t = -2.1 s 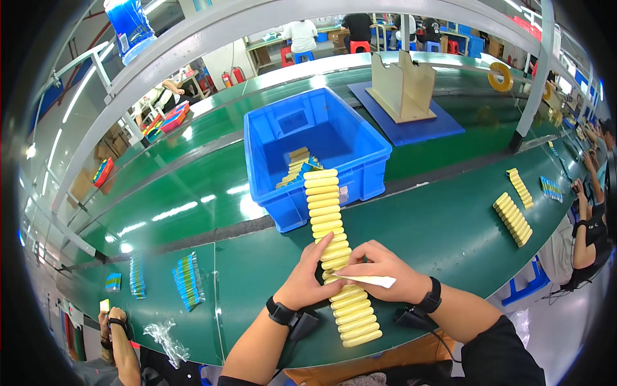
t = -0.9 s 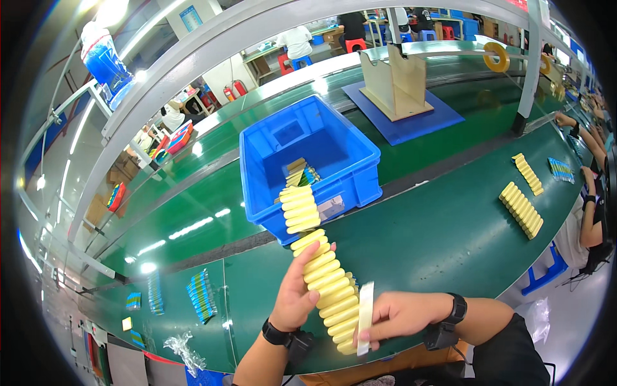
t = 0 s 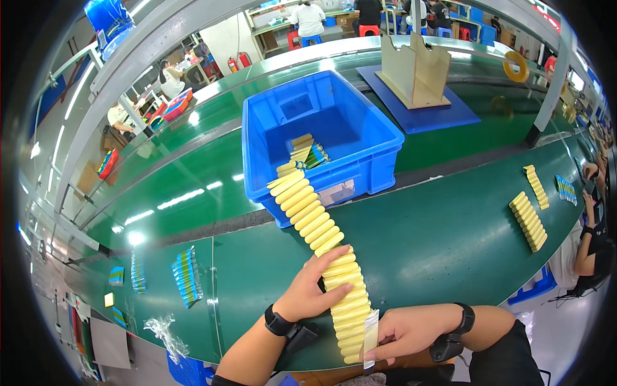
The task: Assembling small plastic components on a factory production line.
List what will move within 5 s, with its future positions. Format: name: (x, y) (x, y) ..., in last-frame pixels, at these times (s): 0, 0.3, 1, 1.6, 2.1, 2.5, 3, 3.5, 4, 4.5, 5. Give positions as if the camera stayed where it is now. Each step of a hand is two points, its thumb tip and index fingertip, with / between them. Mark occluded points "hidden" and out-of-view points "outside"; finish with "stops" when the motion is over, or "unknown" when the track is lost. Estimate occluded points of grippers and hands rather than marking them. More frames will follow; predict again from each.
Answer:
white utility knife: (370, 339) (372, 340) (370, 292) (388, 259) (395, 312) (373, 337) (373, 336) (406, 296) (368, 290) (414, 242) (400, 244)
long strip of yellow packets: (318, 230) (320, 228) (317, 221) (308, 213) (309, 234) (327, 235) (330, 230) (331, 230) (318, 209) (305, 198) (293, 193)
left hand: (349, 286)/(348, 248) (351, 284)/(347, 247) (350, 286)/(339, 243) (350, 317)/(345, 253) (318, 273)/(307, 228) (343, 289)/(341, 250) (345, 285)/(343, 247) (349, 287)/(340, 244) (347, 291)/(338, 240) (341, 284)/(333, 246) (278, 256)/(264, 231)
right hand: (366, 359)/(375, 363) (369, 356)/(379, 361) (361, 290)/(339, 283) (378, 271)/(363, 269) (387, 323)/(373, 331) (371, 358)/(370, 362) (372, 356)/(376, 359) (400, 322)/(387, 327) (361, 291)/(338, 281) (403, 246)/(394, 228) (408, 247)/(392, 234)

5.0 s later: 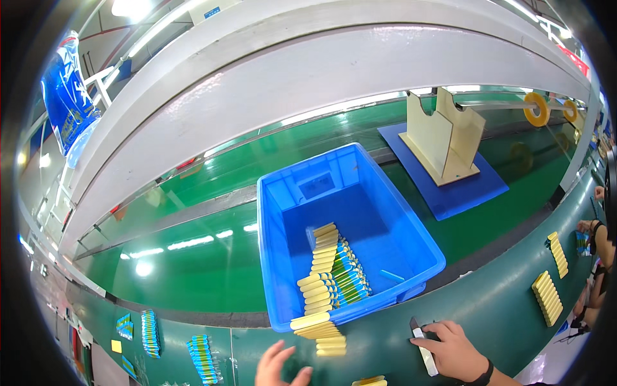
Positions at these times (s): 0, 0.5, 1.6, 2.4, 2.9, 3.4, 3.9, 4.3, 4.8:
blue plastic bin: (342, 236) (336, 242) (344, 244) (352, 254) stops
single yellow packet: (391, 276) (391, 276) hidden outside outside outside outside outside outside
left hand: (304, 370)/(289, 348) (290, 327)/(274, 283) (285, 313)/(276, 267) (219, 323)/(213, 296) outside outside outside outside outside
right hand: (432, 350)/(417, 341) (425, 275)/(415, 248) (403, 290)/(390, 279) outside outside outside outside outside outside

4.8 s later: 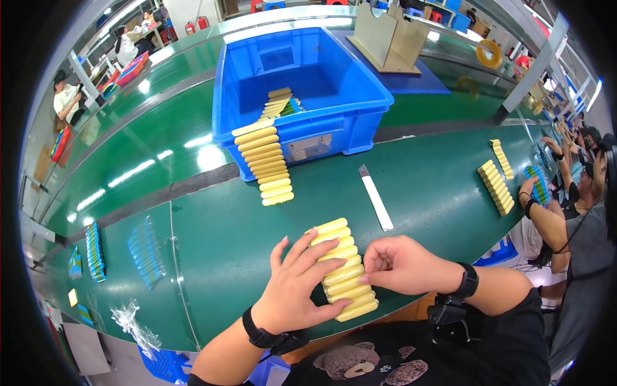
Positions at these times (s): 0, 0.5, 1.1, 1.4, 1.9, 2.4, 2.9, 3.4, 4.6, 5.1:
white utility knife: (376, 198) (376, 198) (376, 198) (376, 198) (376, 198) (376, 198) (376, 198) (376, 198) (377, 201) (389, 200)
long strip of yellow packets: (262, 154) (262, 154) (262, 154) (262, 154) (262, 154) (262, 154) (262, 154) (262, 154) (254, 171) (280, 186)
left hand: (345, 302)/(343, 265) (344, 303)/(344, 268) (336, 289)/(338, 268) (338, 288)/(340, 267) (291, 275)/(288, 256) (313, 272)/(314, 253) (316, 270)/(317, 247) (293, 259)/(283, 230) (246, 210)/(237, 185) (291, 247)/(273, 194)
right hand: (362, 280)/(368, 274) (361, 281)/(368, 276) (360, 282)/(366, 274) (362, 281)/(367, 271) (324, 321)/(318, 253) unknown

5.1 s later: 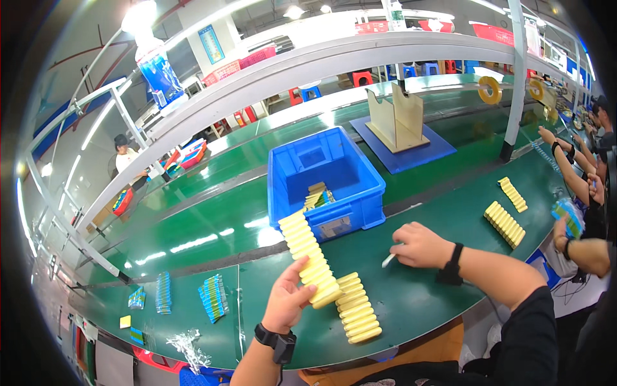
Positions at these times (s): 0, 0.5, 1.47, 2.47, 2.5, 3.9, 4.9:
white utility knife: (391, 257) (368, 315) (376, 329) (388, 237) (386, 237) (375, 258) (380, 292)
long strip of yellow packets: (307, 251) (314, 253) (331, 252) (331, 250) (330, 250) (325, 235) (328, 249)
left hand: (314, 287)/(305, 257) (339, 309)/(325, 263) (342, 292)/(328, 255) (342, 291)/(326, 251) (342, 291)/(326, 251) (342, 320)/(342, 270) (344, 293)/(333, 263)
right hand: (402, 260)/(397, 256) (368, 325)/(363, 325) (380, 340)/(379, 346) (376, 251)/(374, 248) (375, 251)/(373, 248) (368, 277)/(360, 280) (381, 316)/(381, 323)

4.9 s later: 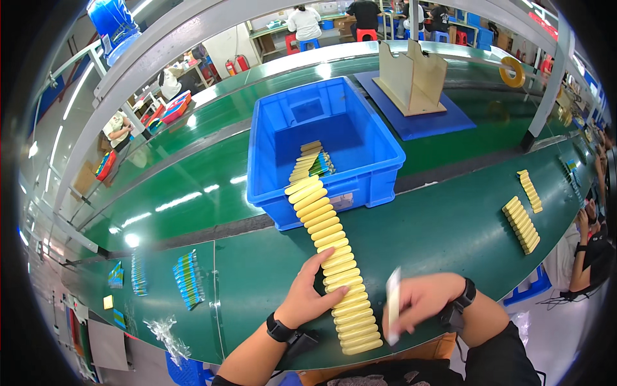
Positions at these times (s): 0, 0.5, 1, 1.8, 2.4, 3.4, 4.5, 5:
white utility knife: (393, 306) (372, 287) (389, 281) (390, 309) (377, 274) (374, 335) (401, 258) (376, 324)
long strip of yellow packets: (327, 234) (321, 217) (329, 229) (326, 228) (317, 215) (329, 232) (335, 215) (334, 226)
left hand: (343, 290)/(331, 250) (345, 290)/(329, 242) (352, 329)/(337, 265) (345, 287)/(338, 243) (346, 286)/(338, 237) (346, 289)/(338, 248) (349, 329)/(355, 265) (342, 292)/(337, 246)
right hand: (389, 331)/(387, 336) (364, 285)/(348, 277) (381, 298)/(370, 303) (388, 334)/(385, 340) (372, 274)/(358, 267) (376, 357)/(380, 358) (382, 277)/(370, 277) (376, 346)/(366, 351)

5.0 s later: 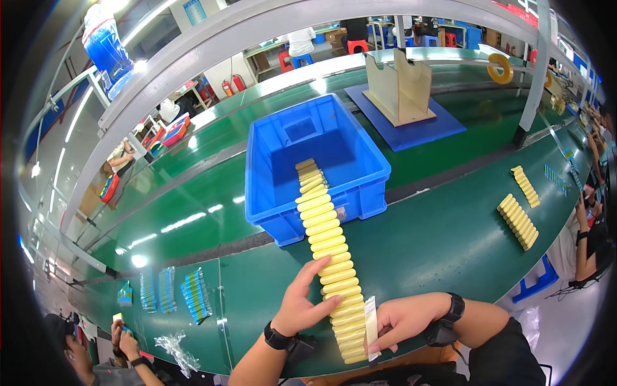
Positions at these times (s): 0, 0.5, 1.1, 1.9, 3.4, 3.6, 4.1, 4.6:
white utility knife: (371, 329) (389, 300) (391, 255) (371, 331) (379, 275) (389, 266) (376, 330) (383, 325)
long strip of yellow packets: (326, 239) (325, 243) (317, 222) (324, 242) (315, 220) (321, 226) (322, 242) (326, 241)
left hand: (338, 301)/(330, 258) (341, 294)/(328, 259) (337, 294)/(324, 256) (337, 300)/(331, 259) (340, 295)/(328, 251) (337, 317)/(336, 266) (334, 299)/(325, 253) (341, 295)/(333, 258)
right hand: (372, 350)/(364, 356) (388, 323)/(380, 330) (376, 265)/(372, 262) (373, 354)/(367, 358) (369, 276)/(361, 272) (375, 280)/(364, 281) (375, 351)/(374, 357) (385, 345)/(383, 351)

